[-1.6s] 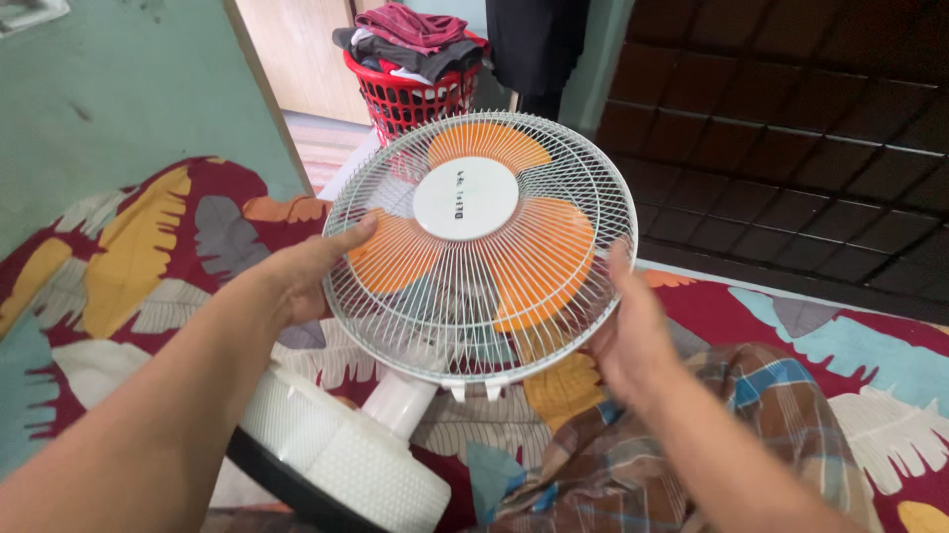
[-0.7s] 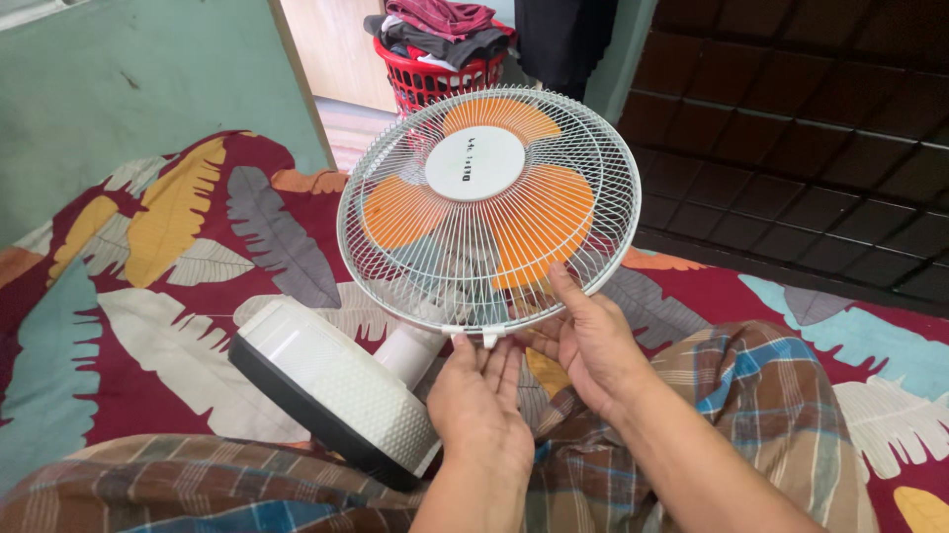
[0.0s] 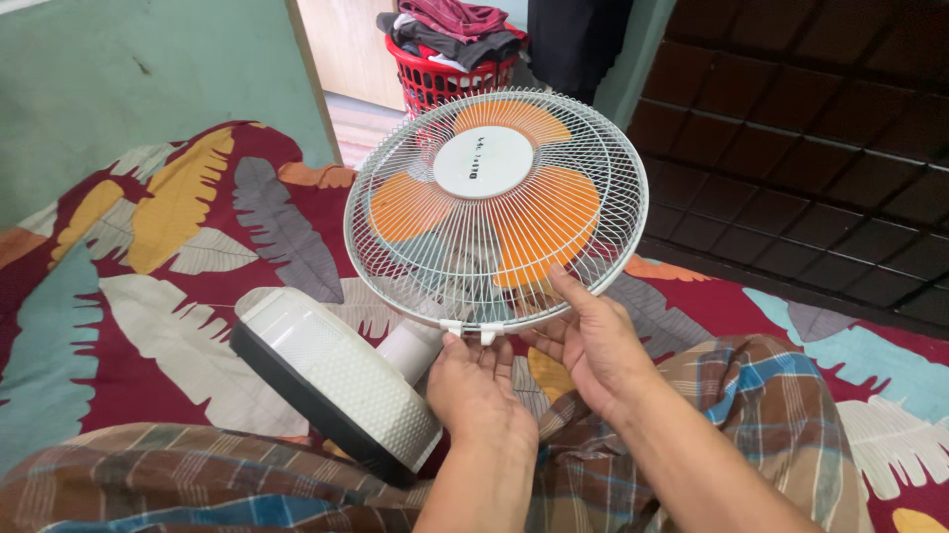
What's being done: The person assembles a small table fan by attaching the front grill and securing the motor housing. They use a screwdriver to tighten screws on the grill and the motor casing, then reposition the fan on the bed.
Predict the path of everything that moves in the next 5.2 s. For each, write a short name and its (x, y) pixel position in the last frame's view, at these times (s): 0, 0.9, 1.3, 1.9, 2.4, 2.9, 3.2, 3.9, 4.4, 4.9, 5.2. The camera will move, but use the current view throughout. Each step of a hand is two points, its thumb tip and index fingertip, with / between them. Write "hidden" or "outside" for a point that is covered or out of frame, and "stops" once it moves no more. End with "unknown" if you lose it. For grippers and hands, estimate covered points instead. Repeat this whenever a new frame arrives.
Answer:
white table fan with orange blades: (469, 237) (486, 230) (500, 238) (485, 233) (464, 234) stops
left hand: (441, 335)/(466, 323) (460, 328)/(480, 324) (458, 333)/(479, 331) (409, 268)/(447, 254) (409, 266)/(440, 265) (413, 264)/(444, 267) (415, 265)/(443, 267) (419, 262)/(444, 270) (346, 159)/(373, 170) (388, 127)/(407, 168) (385, 133)/(404, 175)
right hand: (560, 269)/(537, 276) (557, 258)/(546, 267) (565, 265)/(557, 263) (559, 267)/(543, 278) (598, 269)/(578, 277) (638, 230)/(623, 239) (639, 224)/(624, 232) (610, 125)/(583, 135) (635, 115)/(599, 130) (682, 110)/(627, 139) (762, 264)/(758, 276)

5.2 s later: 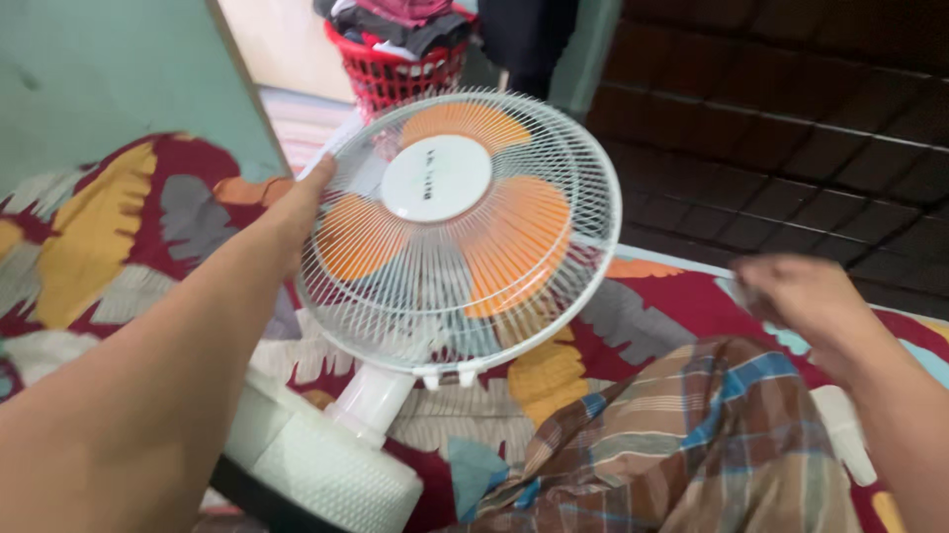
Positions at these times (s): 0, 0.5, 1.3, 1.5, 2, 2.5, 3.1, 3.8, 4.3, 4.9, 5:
clear-handled screwdriver: hidden (894, 398) (593, 383) (587, 391) (578, 398) (570, 389) (560, 379) (552, 367) stops
left hand: (331, 160)/(360, 202) (310, 194)/(351, 230) (405, 371)/(426, 360) (408, 371)/(428, 366) (404, 371)/(416, 374) (406, 368)/(422, 366) (407, 372)/(427, 362) (417, 367)/(433, 361) stops
right hand: (749, 272)/(744, 283) (859, 425)/(862, 416) (625, 402)/(607, 365) (632, 416)/(601, 371) (616, 423)/(586, 386) (607, 412)/(572, 370) (587, 387)/(578, 359) (568, 367)/(579, 366) (559, 366)/(570, 366) (553, 346)/(578, 366) (550, 374)/(568, 360)

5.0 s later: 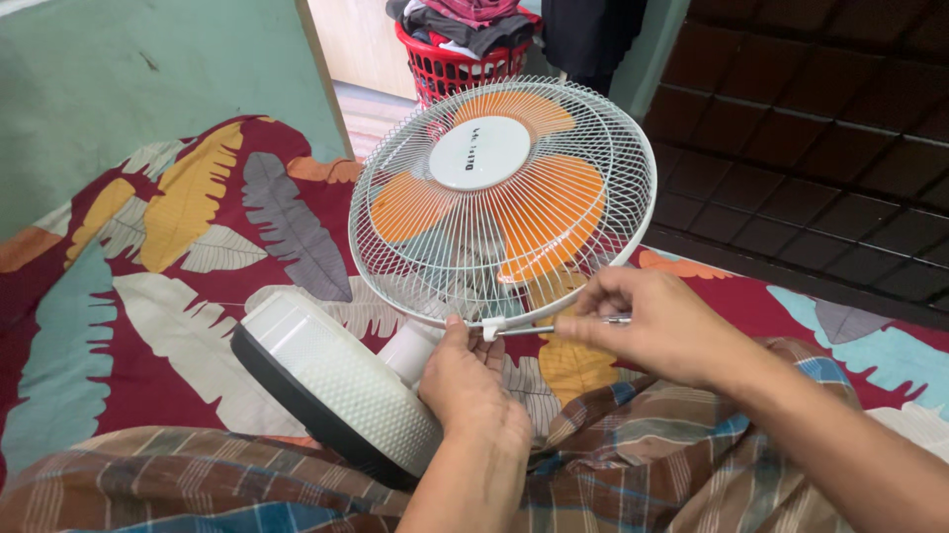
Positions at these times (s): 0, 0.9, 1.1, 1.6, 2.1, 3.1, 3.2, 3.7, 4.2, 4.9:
left hand: (450, 320)/(466, 318) (450, 317)/(465, 317) (448, 316)/(464, 316) (453, 319)/(467, 317) (452, 320)/(468, 317) (454, 328)/(472, 322) (455, 325)/(475, 320) (460, 322)/(487, 319) stops
right hand: (570, 331)/(588, 322) (562, 328)/(581, 337) (554, 335)/(577, 315) (558, 317)/(580, 319) (561, 320)/(584, 339) (562, 343)/(568, 314) (562, 340)/(569, 317) (554, 342)/(564, 311) (555, 344)/(566, 312) (559, 320)/(568, 307)

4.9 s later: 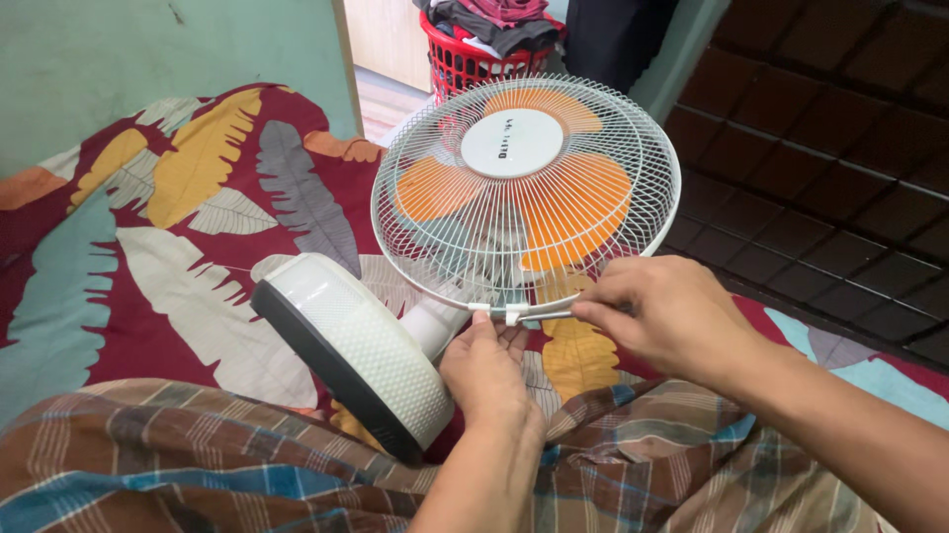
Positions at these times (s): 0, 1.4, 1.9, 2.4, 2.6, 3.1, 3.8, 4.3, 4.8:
right hand: (576, 316)/(584, 305) (585, 311)/(595, 313) (581, 310)/(585, 307) (582, 311)/(584, 308) (580, 328)/(586, 295) (581, 312)/(589, 289) (597, 321)/(599, 294) (591, 317)/(596, 297) (583, 290)/(603, 317)

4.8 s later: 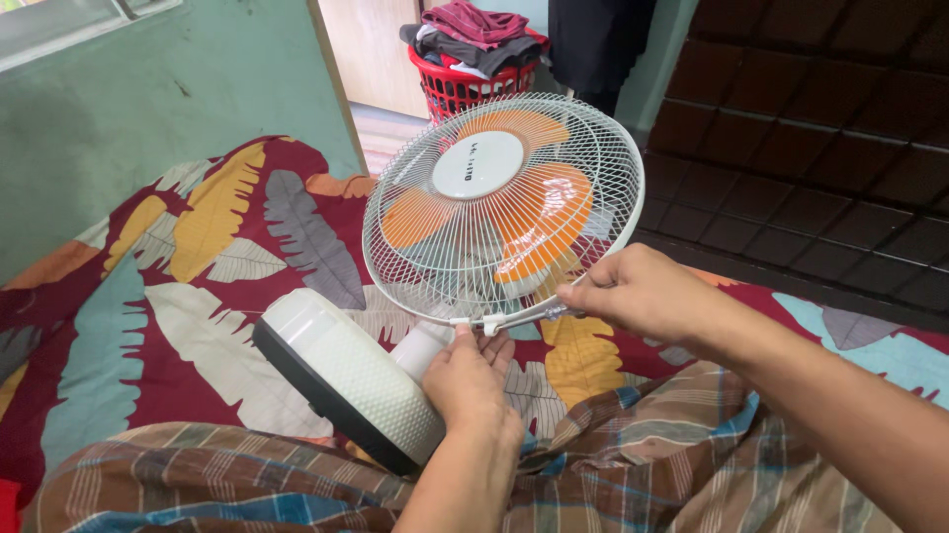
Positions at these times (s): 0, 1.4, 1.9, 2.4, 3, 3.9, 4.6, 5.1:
right hand: (561, 297)/(587, 321) (545, 311)/(567, 318) (563, 328)/(569, 299) (555, 300)/(588, 316) (560, 314)/(565, 299) (557, 308)/(565, 298) (560, 321)/(558, 295) (559, 303)/(578, 332)

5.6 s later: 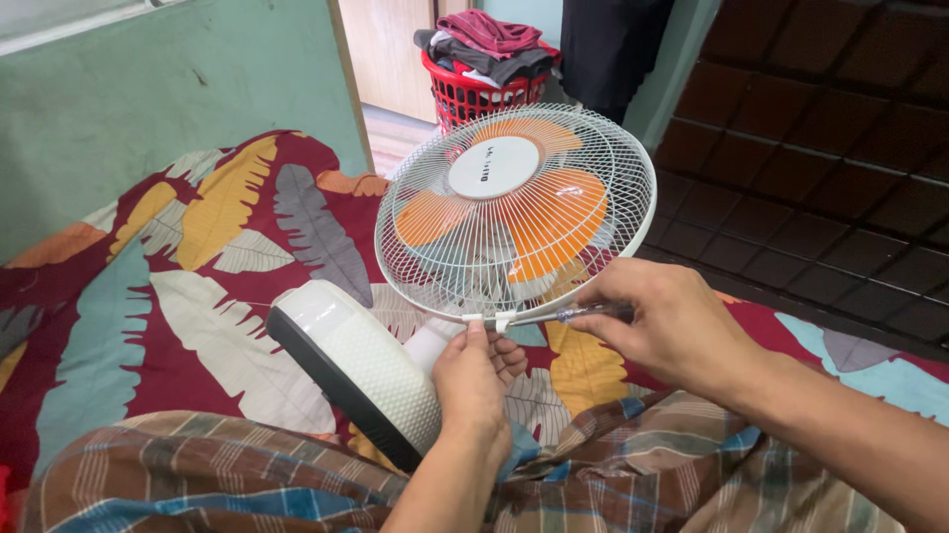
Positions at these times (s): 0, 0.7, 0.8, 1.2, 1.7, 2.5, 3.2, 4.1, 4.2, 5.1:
white table fan with orange blades: (486, 235) (482, 231) (483, 233) (486, 228) (486, 230) (486, 231) (486, 235) (488, 223) (488, 227) (506, 226)
clear-handled screwdriver: (572, 314) (568, 318) (567, 319) (571, 314) (572, 315) (573, 313) (577, 325) (671, 141) (673, 147) (752, 134)
left hand: (473, 321)/(498, 329) (469, 316)/(496, 327) (469, 315)/(496, 327) (475, 314)/(503, 323) (474, 309)/(501, 322) (477, 311)/(502, 325) (480, 321)/(505, 335) (507, 328)/(531, 333) (436, 260)/(460, 239) (416, 193)/(446, 220)
right hand: (578, 324)/(580, 298) (576, 340)/(581, 306) (580, 337)/(581, 305) (574, 317)/(583, 315) (576, 333)/(582, 304) (572, 314)/(581, 308) (574, 307)/(582, 333) (645, 142)/(647, 159) (650, 146)/(651, 159) (737, 133)/(715, 140)

